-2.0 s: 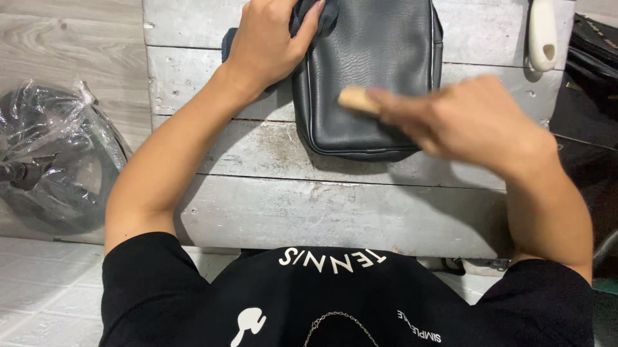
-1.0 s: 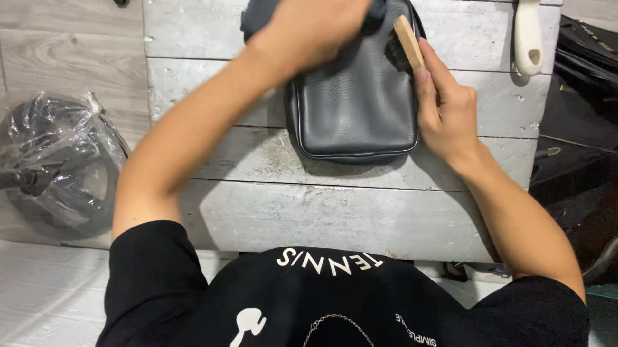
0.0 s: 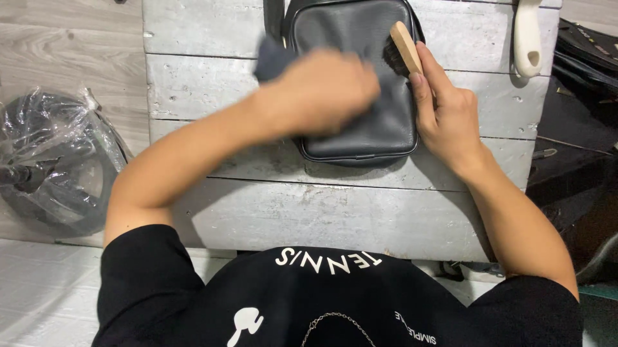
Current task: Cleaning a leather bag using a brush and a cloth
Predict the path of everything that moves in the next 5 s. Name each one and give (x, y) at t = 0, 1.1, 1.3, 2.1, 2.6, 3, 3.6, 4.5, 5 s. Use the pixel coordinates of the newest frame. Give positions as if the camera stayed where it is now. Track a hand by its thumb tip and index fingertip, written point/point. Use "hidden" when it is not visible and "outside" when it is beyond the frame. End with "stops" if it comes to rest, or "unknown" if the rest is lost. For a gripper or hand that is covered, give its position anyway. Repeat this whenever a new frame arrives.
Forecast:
small wooden brush: (408, 54) (371, 114) (351, 71) (376, 135) (412, 49) (414, 47) (413, 47) (324, 58) (330, 153)
dark blue cloth: (275, 61) (219, 60) (217, 62) (221, 57) (259, 14) (265, 66) (252, 30) (208, 51) (206, 55)
left hand: (348, 89)/(351, 90) (312, 18)/(292, 24) (310, 20)/(289, 26) (323, 32)/(317, 19) (347, 17)/(352, 13) (353, 87)/(348, 87) (339, 37)/(335, 36) outside/(279, 5) unknown
right hand: (418, 80)/(420, 47) (397, 127)/(389, 98) (363, 95)/(359, 66) (404, 142)/(390, 121) (424, 73)/(425, 44) (423, 72)/(425, 41) (423, 73)/(425, 42) (342, 73)/(340, 35) (350, 166)/(338, 131)

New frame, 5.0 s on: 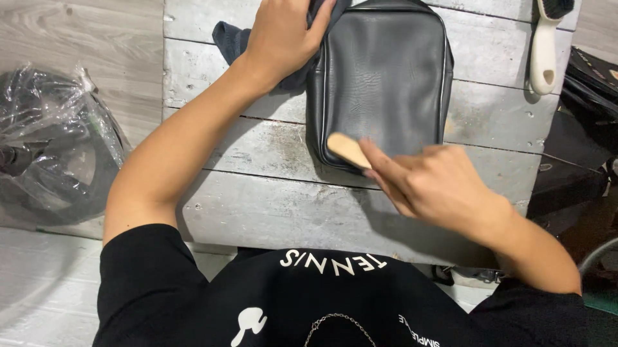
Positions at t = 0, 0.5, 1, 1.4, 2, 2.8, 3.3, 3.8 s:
small wooden brush: (355, 155) (389, 126) (382, 153) (363, 127) (408, 86) (424, 59) (414, 72) (411, 77)
dark blue cloth: (234, 46) (232, 50) (229, 54) (235, 42) (237, 34) (232, 32) stops
black leather bag: (379, 87) (381, 90) (383, 94) (382, 85) (383, 74) stops
right hand: (375, 169)/(365, 133) (405, 149)/(395, 119) (389, 211)/(374, 131) (371, 140)/(378, 108) (415, 116)/(412, 83) (426, 91)/(430, 55) (417, 105)/(418, 71) (416, 111)/(410, 92)

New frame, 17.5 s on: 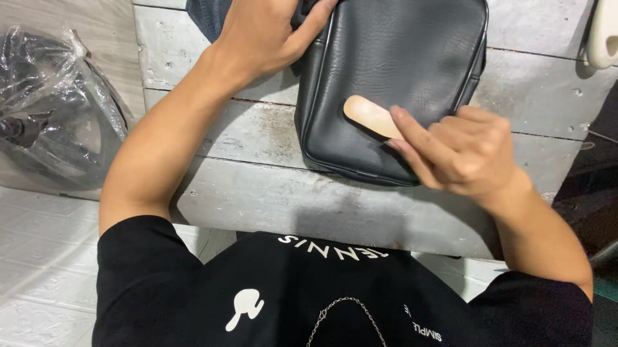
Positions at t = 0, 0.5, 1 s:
small wooden brush: (380, 121) (439, 54) (463, 16)
right hand: (395, 138)/(395, 109) (451, 71)/(458, 46) (474, 43)/(488, 7)

